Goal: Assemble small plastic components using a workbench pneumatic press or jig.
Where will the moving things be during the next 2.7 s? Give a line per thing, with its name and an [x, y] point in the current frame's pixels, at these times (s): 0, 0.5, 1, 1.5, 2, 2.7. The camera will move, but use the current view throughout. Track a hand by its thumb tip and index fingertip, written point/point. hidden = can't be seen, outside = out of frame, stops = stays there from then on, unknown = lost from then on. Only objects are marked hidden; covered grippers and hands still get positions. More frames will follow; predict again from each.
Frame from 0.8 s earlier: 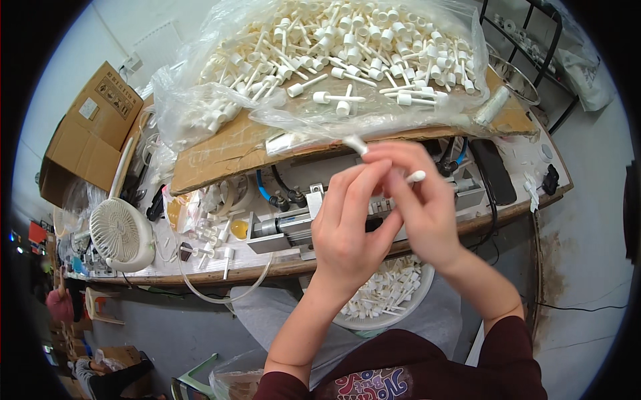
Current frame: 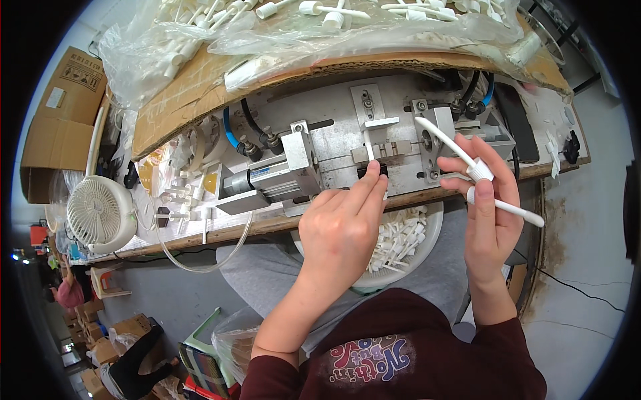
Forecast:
white plastic applicator wand with cap: [370, 150] [374, 169] hidden hidden hidden hidden
white plastic applicator wand with cap: [458, 150] [395, 192] [370, 153] [373, 176] hidden hidden
white plastic applicator wand with cap: [506, 207] [455, 239] [469, 214] [434, 202] [372, 150] hidden
left hand: [378, 202]/[381, 181] [413, 230]/[415, 207] [375, 203]/[381, 180] [409, 261]/[418, 235] [381, 199]/[380, 178] [192, 193]/[179, 178]
right hand: [487, 180]/[472, 139] [425, 218]/[410, 187] [482, 200]/[441, 200] [428, 202]/[410, 208] [425, 229]/[419, 221] [419, 248]/[413, 244]

